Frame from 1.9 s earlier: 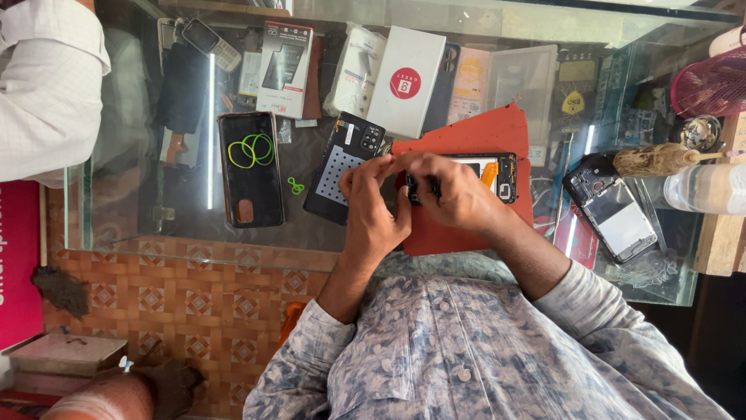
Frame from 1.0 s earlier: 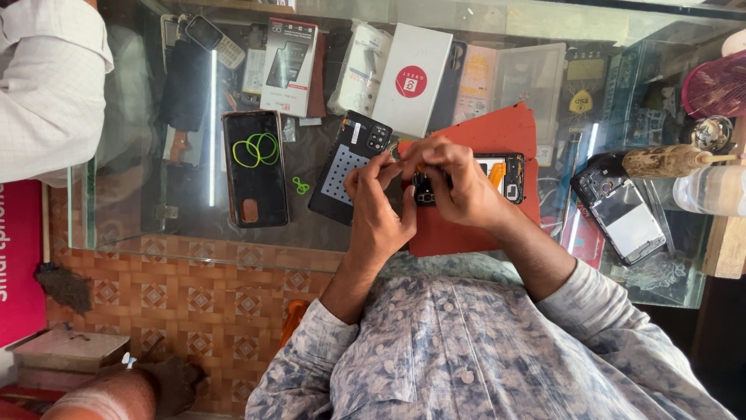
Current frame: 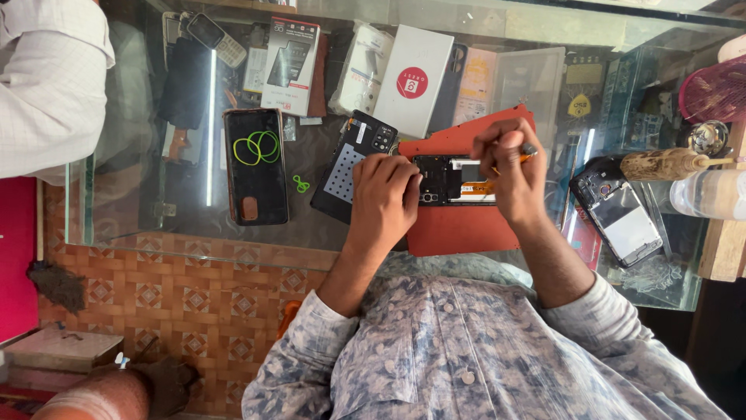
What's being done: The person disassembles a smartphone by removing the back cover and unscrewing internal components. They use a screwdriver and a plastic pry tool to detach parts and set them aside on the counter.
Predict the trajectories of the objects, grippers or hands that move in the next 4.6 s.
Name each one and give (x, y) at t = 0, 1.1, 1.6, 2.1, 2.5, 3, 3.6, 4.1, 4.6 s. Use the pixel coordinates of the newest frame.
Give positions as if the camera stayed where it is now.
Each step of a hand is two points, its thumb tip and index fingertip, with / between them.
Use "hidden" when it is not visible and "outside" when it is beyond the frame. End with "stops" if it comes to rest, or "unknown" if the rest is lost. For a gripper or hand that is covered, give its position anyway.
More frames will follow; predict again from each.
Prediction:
orange-handled screwdriver: (513, 161) (475, 178) (438, 189) (424, 199) (425, 193) (423, 198) (426, 199) (437, 183) (495, 161)
left hand: (417, 177)/(415, 173) (410, 175)/(401, 167) (360, 169)/(357, 160) (347, 179)/(351, 165) (405, 202)/(395, 172) (408, 202)/(394, 173) (411, 200)/(395, 172) (406, 201)/(395, 172) (351, 174)/(334, 148)
right hand: (516, 134)/(489, 138) (465, 183)/(483, 155) (429, 202)/(450, 187) (418, 214)/(429, 205) (414, 206)/(428, 187) (419, 208)/(429, 195) (423, 208)/(428, 197) (435, 195)/(452, 171) (487, 172)/(526, 142)

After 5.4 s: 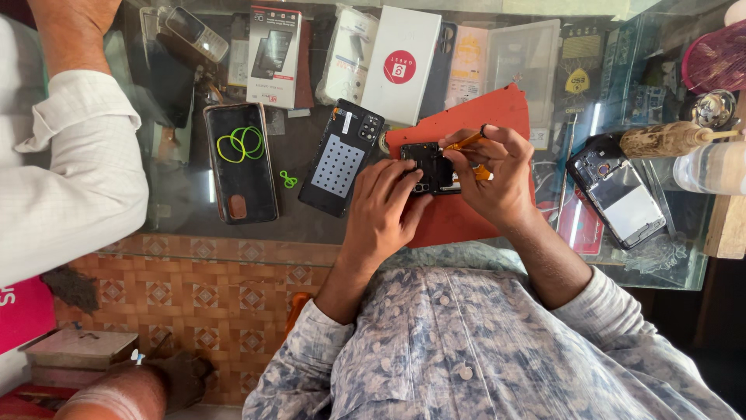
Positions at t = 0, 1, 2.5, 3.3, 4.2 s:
orange-handled screwdriver: (464, 142) (519, 137) (523, 134) (513, 140) (456, 149)
left hand: (428, 196)/(418, 173) (430, 152)/(424, 148) (428, 147)/(425, 146) (436, 161)/(429, 148) (406, 180)/(414, 161)
right hand: (454, 153)/(487, 131) (508, 144)/(553, 125) (509, 141)/(556, 126) (497, 148)/(543, 125) (447, 155)/(469, 134)

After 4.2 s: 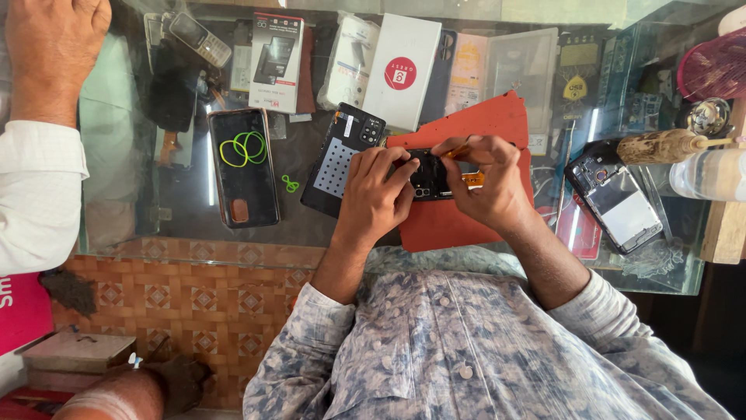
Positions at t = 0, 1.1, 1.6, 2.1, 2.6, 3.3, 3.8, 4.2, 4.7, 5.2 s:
orange-handled screwdriver: (457, 152) (489, 139) (515, 136) (493, 148) (453, 176) (444, 187) (446, 178) (480, 166) (564, 161) (548, 172)
left hand: (407, 183)/(416, 164) (426, 168)/(425, 162) (429, 158)/(424, 154) (429, 167)/(422, 154) (337, 164)/(334, 151) (367, 182)/(368, 173) (421, 197)/(417, 190) (431, 198)/(427, 195) (427, 193)/(421, 192) (432, 199)/(430, 196)
right hand: (448, 158)/(471, 138) (480, 148)/(513, 126) (503, 143)/(545, 121) (482, 162)/(523, 132) (448, 189)/(468, 162) (446, 200)/(457, 184) (434, 193)/(452, 167) (479, 175)/(512, 145) (545, 173)/(605, 147) (533, 182)/(585, 156)

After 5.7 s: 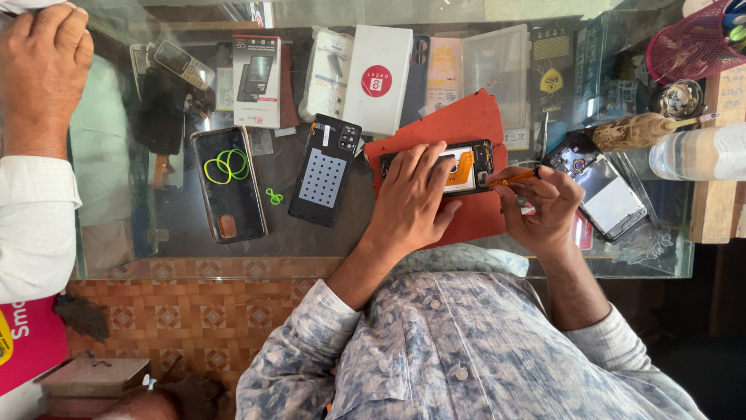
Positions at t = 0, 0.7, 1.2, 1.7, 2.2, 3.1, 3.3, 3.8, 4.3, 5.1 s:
orange-handled screwdriver: (515, 177) (510, 179) (508, 178) (510, 183) (516, 174) (568, 165) (563, 166) (551, 158) (523, 141) (514, 139)
left hand: (454, 202)/(448, 160) (466, 199)/(452, 154) (465, 199)/(452, 165) (465, 199)/(453, 166) (465, 199)/(454, 166) (474, 190)/(468, 191) (480, 182)/(473, 181) (461, 189)/(462, 173) (335, 172)/(324, 164) (348, 179)/(349, 171)
right hand: (502, 188)/(540, 168) (492, 187)/(526, 169) (489, 193)/(523, 173) (498, 189)/(526, 175) (490, 185)/(532, 163) (549, 172)/(607, 151) (547, 175)/(605, 150) (536, 168)/(588, 148) (508, 150)/(551, 128) (503, 150)/(532, 131)

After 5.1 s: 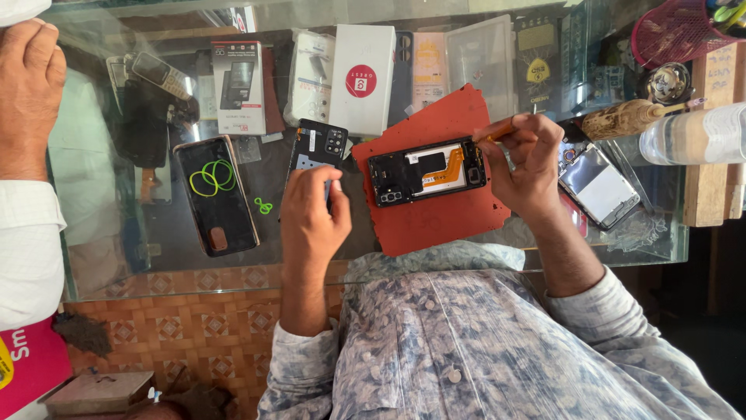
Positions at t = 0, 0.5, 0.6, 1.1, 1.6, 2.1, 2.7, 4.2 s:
orange-handled screwdriver: (499, 132) (495, 137) (500, 133) (498, 139) (484, 152) (517, 141) (540, 137) (512, 134)
opened smartphone with orange flex cable: (427, 171) (425, 170) (425, 169) (425, 169) (421, 179) stops
left hand: (334, 183)/(333, 175) (437, 200)/(418, 177) (450, 204)/(429, 169) (450, 200)/(444, 171) (441, 211)/(435, 183) (457, 167)/(454, 162) (454, 161)/(451, 154) (312, 184)/(303, 169)
right hand: (489, 143)/(516, 123) (483, 149)/(516, 128) (480, 142)/(516, 121) (482, 153)/(515, 133) (470, 160)/(498, 139) (501, 152)/(547, 123) (521, 147)/(575, 118) (502, 145)/(546, 117)

